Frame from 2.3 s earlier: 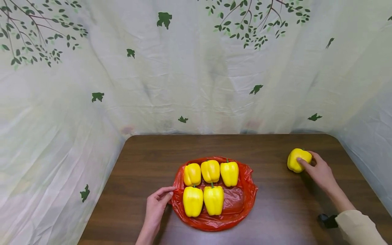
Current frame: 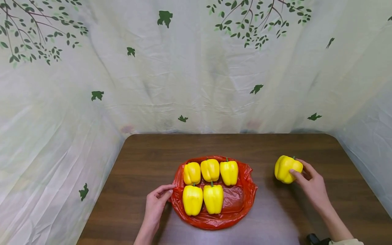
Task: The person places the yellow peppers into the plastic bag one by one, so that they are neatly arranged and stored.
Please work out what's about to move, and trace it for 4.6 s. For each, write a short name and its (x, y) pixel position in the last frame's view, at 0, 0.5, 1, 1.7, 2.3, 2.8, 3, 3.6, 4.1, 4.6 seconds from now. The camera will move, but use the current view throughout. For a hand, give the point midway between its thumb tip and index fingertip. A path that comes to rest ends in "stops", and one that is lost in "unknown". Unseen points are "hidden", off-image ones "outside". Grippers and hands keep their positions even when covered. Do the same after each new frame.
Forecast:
yellow bell pepper: (287, 169) (280, 170) (270, 172) (251, 179) (244, 184) (237, 190) (235, 193) (235, 197) stops
right hand: (289, 164) (280, 165) (270, 167) (248, 174) (240, 178) (232, 185) (229, 188) (230, 191) stops

